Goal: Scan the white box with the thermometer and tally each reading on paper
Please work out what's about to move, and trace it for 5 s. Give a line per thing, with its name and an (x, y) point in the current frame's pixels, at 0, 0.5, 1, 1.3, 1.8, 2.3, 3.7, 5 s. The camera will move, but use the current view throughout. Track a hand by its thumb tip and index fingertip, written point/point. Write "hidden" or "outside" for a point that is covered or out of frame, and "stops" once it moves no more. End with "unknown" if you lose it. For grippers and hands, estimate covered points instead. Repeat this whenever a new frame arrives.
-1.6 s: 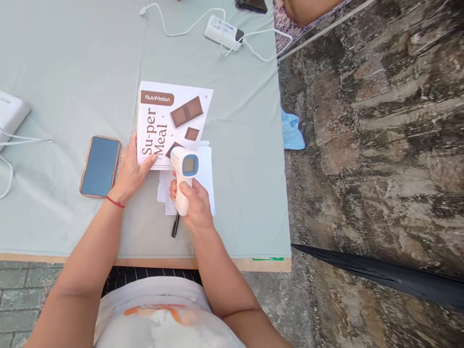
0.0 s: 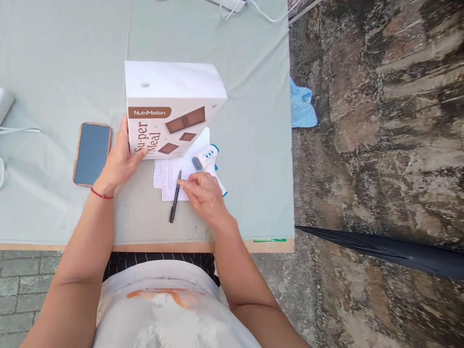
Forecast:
white Super Meal box: (171, 106) (177, 121) stops
black pen: (175, 197) (216, 208) (202, 207) (199, 207) (198, 208) (199, 207) (201, 207) (182, 208)
left hand: (153, 151)/(145, 120) (156, 188)/(142, 192) (161, 191)/(151, 187) (162, 190)/(151, 187) (161, 191)/(152, 186) (162, 191)/(151, 187) (161, 191)/(151, 187) (141, 172)/(126, 156)
right hand: (189, 185)/(177, 183) (192, 195)/(196, 196) (176, 196)/(177, 199) (176, 196)/(175, 198) (176, 196)/(176, 199) (177, 196)/(176, 199) (179, 197)/(178, 199) (194, 189)/(186, 179)

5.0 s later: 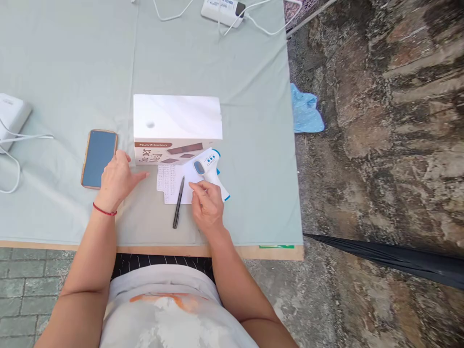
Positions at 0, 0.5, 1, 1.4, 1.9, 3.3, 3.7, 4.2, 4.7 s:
white Super Meal box: (176, 130) (177, 117) (168, 116) (169, 116) (166, 114) (181, 119) (187, 118) stops
white and blue infrared thermometer: (211, 172) (213, 168) (186, 167) (185, 167) (197, 171) (217, 171) stops
black pen: (178, 202) (178, 202) (178, 202) (178, 202) (178, 202) (178, 202) (192, 201) (204, 207) (198, 207)
left hand: (145, 175)/(131, 160) (155, 145)/(146, 125) (151, 136)/(147, 134) (157, 140)/(148, 133) (160, 147)/(147, 131) (161, 154)/(141, 126) (167, 190)/(138, 143) unknown
right hand: (198, 192)/(189, 182) (204, 179)/(207, 172) (185, 173)/(177, 177) (184, 173)/(179, 178) (190, 177)/(190, 178) (190, 190)/(197, 186) (190, 195)/(194, 184) (179, 198)/(178, 197) (177, 198)/(176, 198)

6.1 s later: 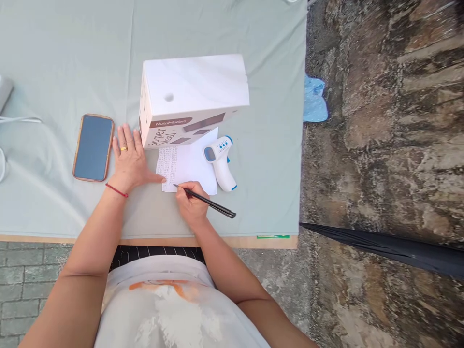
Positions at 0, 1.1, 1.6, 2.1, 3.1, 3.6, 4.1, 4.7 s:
white Super Meal box: (191, 101) (191, 101) (184, 98) (175, 95) (176, 91) (177, 88) (180, 103) (177, 119)
white and blue infrared thermometer: (220, 161) (220, 161) (220, 161) (228, 151) (187, 157) (220, 156) (220, 168) (220, 168)
black pen: (205, 200) (204, 200) (188, 188) (186, 187) (186, 187) (186, 187) (186, 187) (198, 188)
right hand: (180, 189)/(178, 190) (180, 189)/(178, 191) (201, 179)/(189, 170) (212, 163)/(209, 160) (181, 164)/(178, 167) (207, 168)/(219, 157) (180, 174)/(185, 163) unknown

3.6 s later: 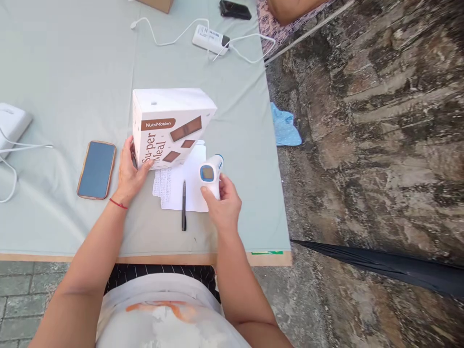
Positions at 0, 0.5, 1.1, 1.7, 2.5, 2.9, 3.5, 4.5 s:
white Super Meal box: (171, 127) (174, 134) (172, 145) stops
white and blue infrared thermometer: (212, 177) (216, 194) stops
black pen: (183, 205) (183, 205) (194, 204) (204, 204) (196, 205) stops
left hand: (155, 163)/(136, 134) (150, 166)/(133, 145) (149, 192)/(152, 178) (164, 200)/(158, 181) (163, 197)/(163, 187) stops
right hand: (201, 187)/(211, 177) (177, 193)/(181, 182) unknown

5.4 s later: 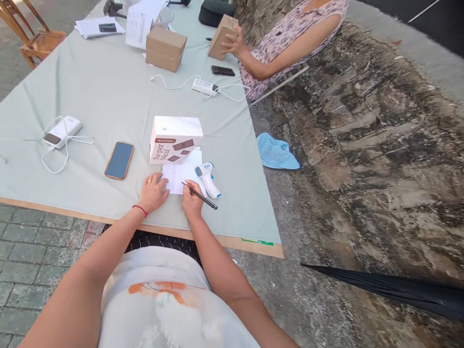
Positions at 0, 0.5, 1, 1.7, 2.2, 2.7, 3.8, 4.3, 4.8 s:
white and blue infrared thermometer: (207, 179) (207, 179) (207, 179) (207, 179) (207, 179) (207, 170) (181, 172) (182, 175) (210, 175)
black pen: (200, 195) (221, 163) (225, 169) (221, 180) (212, 192) (192, 178) stops
left hand: (167, 190)/(169, 183) (165, 144)/(161, 130) (166, 144)/(161, 131) (165, 151)/(163, 145) (165, 175)/(167, 174) (163, 156)/(152, 135) (154, 154)/(153, 147) unknown
right hand: (185, 186)/(183, 184) (193, 149)/(200, 139) (198, 151)/(204, 144) (197, 160)/(199, 155) (196, 180)/(190, 177) (199, 180)/(204, 170) (174, 173)/(173, 181) (174, 179)/(173, 181) (203, 182)/(212, 178)

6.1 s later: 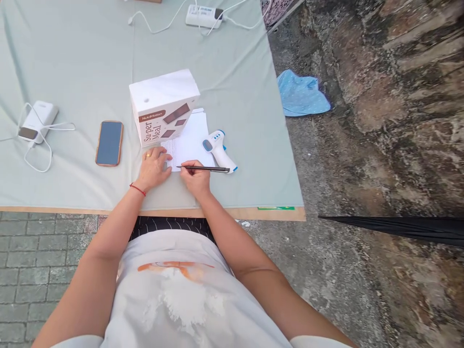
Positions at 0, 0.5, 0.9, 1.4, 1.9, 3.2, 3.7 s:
white and blue infrared thermometer: (220, 152) (220, 152) (220, 152) (220, 152) (220, 152) (220, 152) (211, 144)
black pen: (204, 168) (196, 170) (197, 170) (198, 170) (200, 170) (186, 168) (184, 168)
left hand: (168, 168)/(170, 161) (167, 168)/(169, 160) (167, 168)/(170, 160) (167, 168)/(170, 160) (167, 168)/(170, 160) (156, 159)/(159, 156) (152, 136)/(139, 114)
right hand: (179, 168)/(180, 167) (178, 170)/(176, 169) (178, 170)/(177, 170) (179, 170)/(177, 170) (180, 169)/(179, 169) (194, 163)/(184, 153) (205, 153)/(215, 147)

